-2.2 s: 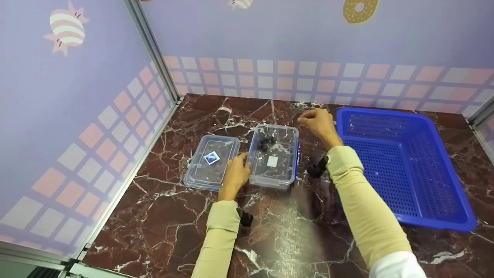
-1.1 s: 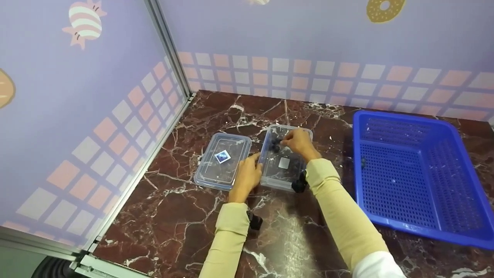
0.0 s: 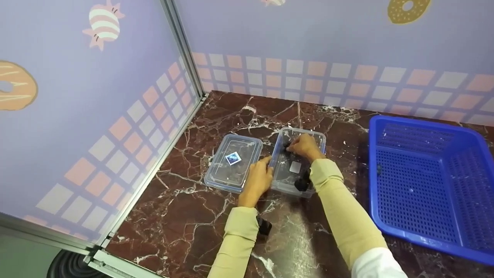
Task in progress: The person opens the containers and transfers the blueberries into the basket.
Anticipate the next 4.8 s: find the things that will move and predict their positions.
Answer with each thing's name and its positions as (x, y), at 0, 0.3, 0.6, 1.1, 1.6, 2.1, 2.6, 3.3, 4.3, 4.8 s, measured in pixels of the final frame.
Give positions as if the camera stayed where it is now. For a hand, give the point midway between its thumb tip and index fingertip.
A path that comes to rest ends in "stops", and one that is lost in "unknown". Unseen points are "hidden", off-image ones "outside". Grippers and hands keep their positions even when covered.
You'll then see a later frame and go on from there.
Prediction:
blueberry: hidden hidden hidden (287, 151) (291, 146) (299, 139) (318, 132) (350, 128) (393, 153) (389, 162)
right hand: (286, 147) (287, 147) (286, 149) (286, 149) (289, 142) (298, 134) (316, 126) (348, 122) (391, 147) (385, 157)

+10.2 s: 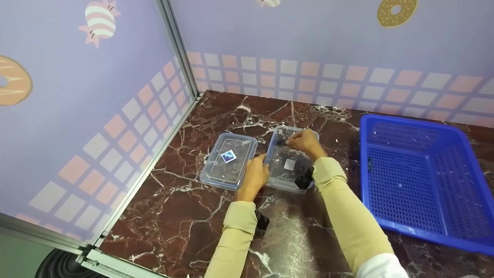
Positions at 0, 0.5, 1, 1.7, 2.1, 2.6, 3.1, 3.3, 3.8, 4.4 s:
blueberry: (287, 143) (301, 134) (325, 128) (351, 129) (371, 130) (384, 149) (383, 162) (379, 164) (376, 160) (376, 160)
right hand: (286, 139) (301, 130) (323, 125) (350, 125) (369, 127) (382, 145) (379, 159) (380, 159) (385, 156) (372, 129)

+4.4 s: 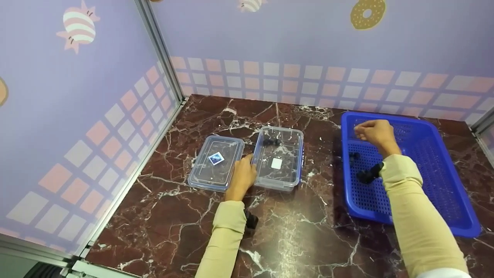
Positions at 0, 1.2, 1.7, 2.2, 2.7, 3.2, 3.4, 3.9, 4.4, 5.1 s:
blueberry: hidden hidden hidden hidden (276, 143) (275, 143) (275, 143) (275, 141) (280, 133) (299, 121)
right hand: (352, 125) (293, 128) (279, 133) (277, 139) (277, 139) (277, 139) (278, 139) (278, 137) (277, 130) (297, 119)

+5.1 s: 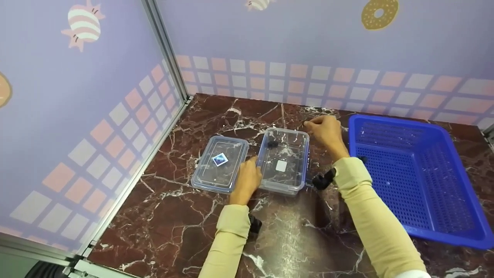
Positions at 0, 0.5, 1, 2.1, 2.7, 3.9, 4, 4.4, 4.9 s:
blueberry: (305, 124) (324, 120) (347, 125) (370, 149) (371, 161) stops
right hand: (303, 121) (323, 119) (345, 122) (369, 147) (372, 159) (374, 157) (375, 154) (362, 132) (325, 124)

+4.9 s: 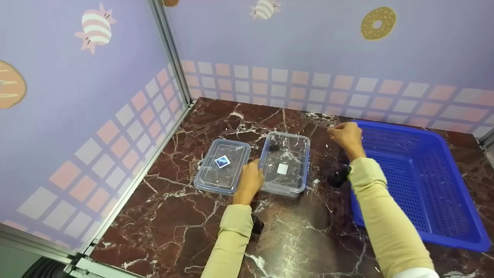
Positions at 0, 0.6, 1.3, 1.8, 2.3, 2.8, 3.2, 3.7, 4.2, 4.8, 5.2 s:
blueberry: hidden hidden hidden hidden (276, 147) (275, 147) (276, 144) (285, 141) (290, 136) (300, 133) (309, 132)
right hand: (326, 128) (289, 140) (277, 147) (277, 144) (278, 143) (276, 144) (275, 142) (282, 139) (289, 134) (299, 130) (307, 130)

